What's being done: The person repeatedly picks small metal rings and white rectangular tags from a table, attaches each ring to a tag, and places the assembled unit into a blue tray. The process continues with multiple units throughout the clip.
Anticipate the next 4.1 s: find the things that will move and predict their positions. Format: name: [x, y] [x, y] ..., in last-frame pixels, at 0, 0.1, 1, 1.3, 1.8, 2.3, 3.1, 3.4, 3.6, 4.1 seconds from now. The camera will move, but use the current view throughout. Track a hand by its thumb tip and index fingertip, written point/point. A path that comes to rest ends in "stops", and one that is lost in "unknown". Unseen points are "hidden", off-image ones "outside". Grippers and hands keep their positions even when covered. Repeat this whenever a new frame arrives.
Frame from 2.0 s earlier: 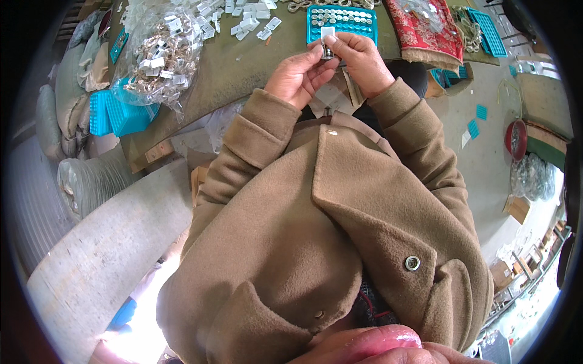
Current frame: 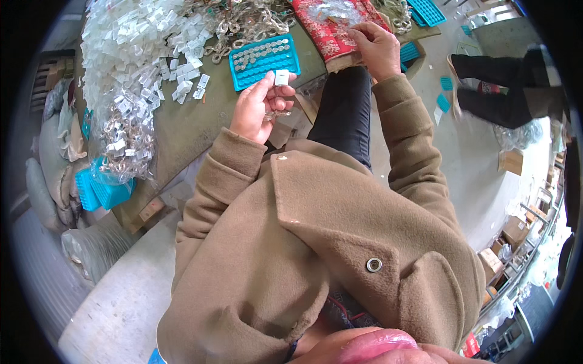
white battery case with attached LED wire: [281, 79] [281, 79] [274, 81] [261, 83] [253, 83] hidden hidden hidden [220, 132] [229, 141]
coiled LED wire with circuit board: hidden hidden hidden hidden hidden [265, 54] [217, 73] [223, 86] [222, 85] [233, 94]
left hand: [272, 75]/[288, 74] [269, 74]/[288, 73] [264, 77]/[278, 80] [252, 77]/[263, 82] [249, 78]/[252, 77] [224, 56]/[218, 56] [209, 81]/[215, 79] [219, 85]/[222, 78] [211, 86]/[215, 80] [221, 99]/[226, 89]
right hand: [351, 31]/[351, 29] [350, 31]/[349, 29] [284, 76]/[280, 70] [273, 77]/[270, 72] [267, 75]/[261, 70] [270, 53]/[267, 51] [228, 60]/[221, 53] [229, 71]/[222, 65] [240, 63]/[227, 57] [246, 71]/[233, 66]

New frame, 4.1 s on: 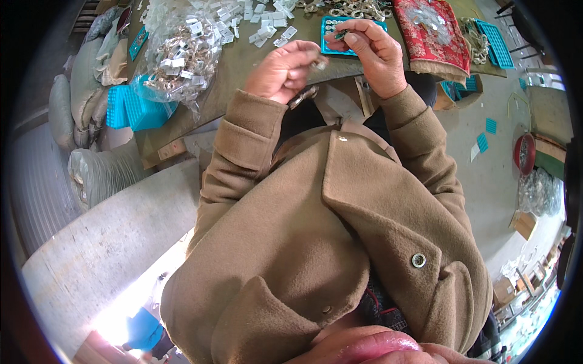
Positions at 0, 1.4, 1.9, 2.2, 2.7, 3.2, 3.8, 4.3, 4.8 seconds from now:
white battery case with attached LED wire: [304, 95] [305, 63] [299, 93] [305, 102] [272, 54] [277, 49] [308, 96] stops
coiled LED wire with circuit board: [327, 52] [331, 56] [332, 69] [331, 80] [331, 79] [328, 66] [337, 74] [320, 76] [326, 78]
white hinged battery case: [285, 36] [285, 36] [285, 36] [285, 36] [285, 36] [298, 31] [316, 45] [312, 39] [314, 39]
left hand: [312, 52]/[318, 45] [326, 57]/[323, 55] [319, 52]/[321, 54] [320, 64]/[323, 68] [298, 46]/[298, 49] [298, 42]/[293, 39] [310, 56]/[315, 46] [309, 53]/[310, 41] [310, 55]/[312, 42]
right hand: [349, 36]/[337, 27] [334, 49]/[332, 50] [337, 52]/[336, 53] [333, 69]/[333, 67] [327, 72]/[328, 67] [322, 49]/[322, 46] [332, 51]/[330, 49] [325, 54]/[322, 55] [327, 53]/[326, 54]

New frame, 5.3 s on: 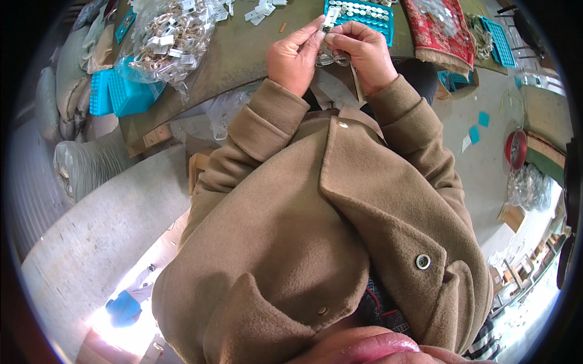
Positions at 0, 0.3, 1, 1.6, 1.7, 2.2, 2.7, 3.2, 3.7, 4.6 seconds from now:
white battery case with attached LED wire: [302, 69] [300, 64] [293, 52] [295, 52] [299, 51] [303, 52] [302, 50] [309, 72] stops
coiled LED wire with circuit board: [332, 56] [329, 58] [322, 54] [328, 42] [330, 42] [336, 45] [332, 46] [334, 48] [327, 49] [333, 46]
white hinged battery case: [330, 20] [330, 24] [303, 22] [304, 21] [308, 19] [311, 20] [313, 17] [319, 16] [317, 19] [319, 14]
left hand: [323, 34]/[321, 22] [325, 32]/[326, 27] [299, 26]/[304, 24] [296, 27]/[307, 25] [301, 27]/[310, 27] [310, 31]/[316, 29] [308, 27]/[317, 28] [317, 28]/[321, 25] stops
right hand: [329, 36]/[328, 35] [327, 41]/[327, 34] [326, 42]/[325, 31] [357, 18]/[357, 15] [355, 12]/[355, 9] [343, 17]/[343, 13] [337, 22]/[333, 16] [329, 25]/[332, 17] [330, 30]/[325, 24] [330, 22]/[328, 13]

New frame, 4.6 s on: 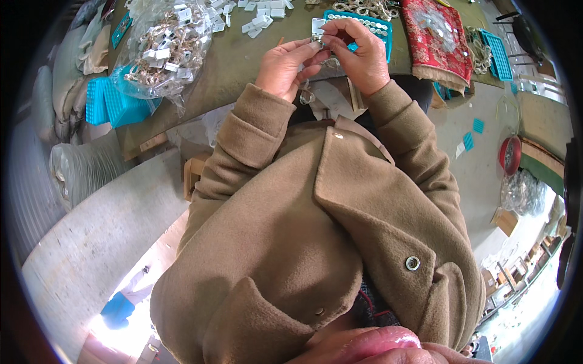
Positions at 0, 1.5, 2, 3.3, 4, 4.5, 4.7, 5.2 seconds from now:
white battery case with attached LED wire: [305, 91] [316, 78] [318, 82] [386, 77] [376, 77] [374, 79] [374, 78] [368, 80]
coiled LED wire with circuit board: [331, 63] [342, 87] [339, 102] [390, 88] [383, 88] [382, 90] stops
white hinged battery case: [318, 32] [336, 48] [332, 51] [406, 60] [399, 60] [397, 60] stops
left hand: [313, 45]/[319, 41] [321, 50]/[324, 49] [318, 45]/[327, 51] [406, 56]/[410, 65] [398, 58]/[403, 66] [397, 55]/[404, 65] [389, 52]/[400, 65] [387, 55]/[397, 65]
right hand: [328, 38]/[327, 29] [338, 41]/[322, 39] [331, 64]/[323, 39] [426, 54]/[426, 50] [426, 58]/[426, 57] [450, 47]/[452, 48] [452, 51]/[453, 48] [450, 52]/[447, 47]

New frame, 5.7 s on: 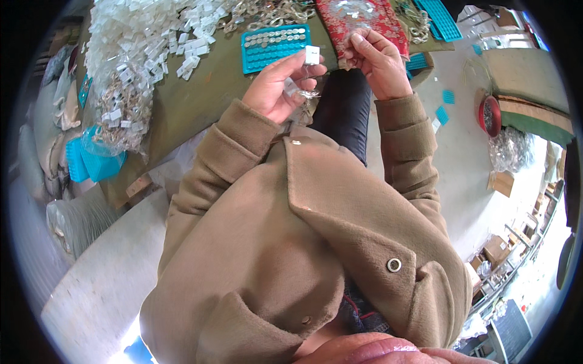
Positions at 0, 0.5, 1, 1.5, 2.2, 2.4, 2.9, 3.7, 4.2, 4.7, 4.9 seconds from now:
white battery case with attached LED wire: [291, 86] [275, 94] [277, 93] [279, 91] [282, 92] [282, 93] [280, 94] [289, 92] [287, 94] [272, 96] [264, 99]
coiled LED wire with circuit board: [307, 93] [291, 92] [292, 96] [294, 95] [297, 96] [296, 96] [295, 98] [302, 96] [298, 94] [281, 97] [275, 97]
white hinged battery case: [312, 56] [289, 55] [293, 61] [298, 61] [300, 63] [300, 63] [298, 63] [307, 63] [303, 57] [285, 62] [276, 65]
left hand: [299, 51]/[317, 55] [275, 52]/[292, 55] [280, 59]/[294, 62] [285, 56]/[299, 59] [290, 58]/[305, 62] [287, 57]/[302, 61] [288, 58]/[303, 62] [299, 58]/[311, 63] [285, 54]/[305, 54] [274, 55]/[285, 61] [267, 60]/[278, 69]
right hand: [357, 37]/[349, 38] [341, 43]/[345, 43] [356, 39]/[360, 40] [357, 40]/[358, 42] [363, 41]/[365, 39] [369, 38]/[367, 34] [355, 37]/[352, 39] [375, 37]/[372, 31] [314, 56]/[311, 49] [299, 59]/[296, 54] [288, 64]/[289, 60]

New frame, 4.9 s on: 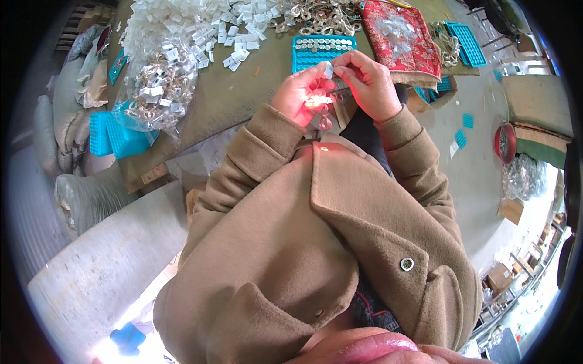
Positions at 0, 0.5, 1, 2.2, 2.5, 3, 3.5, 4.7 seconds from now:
white battery case with attached LED wire: [312, 100] [306, 117] hidden hidden hidden hidden hidden hidden
coiled LED wire with circuit board: [322, 100] [311, 106] hidden hidden hidden hidden hidden hidden
white hinged battery case: [327, 70] [321, 77] [207, 41] hidden hidden hidden hidden hidden
coiled LED wire with circuit board: hidden hidden hidden [338, 17] [301, 46] [308, 68] [307, 77] [301, 97]
left hand: [319, 64]/[327, 74] [315, 70]/[321, 78] [208, 43]/[214, 38] [285, 53]/[297, 48] [298, 52]/[293, 42] [301, 65]/[301, 65] [300, 75]/[301, 75] [245, 62]/[240, 61]
right hand: [338, 71]/[339, 68] [328, 76]/[327, 74] [328, 12]/[335, 13] [337, 7]/[333, 4] [307, 42]/[305, 36] [306, 56]/[308, 56] [309, 66]/[310, 62] [291, 86]/[291, 84]

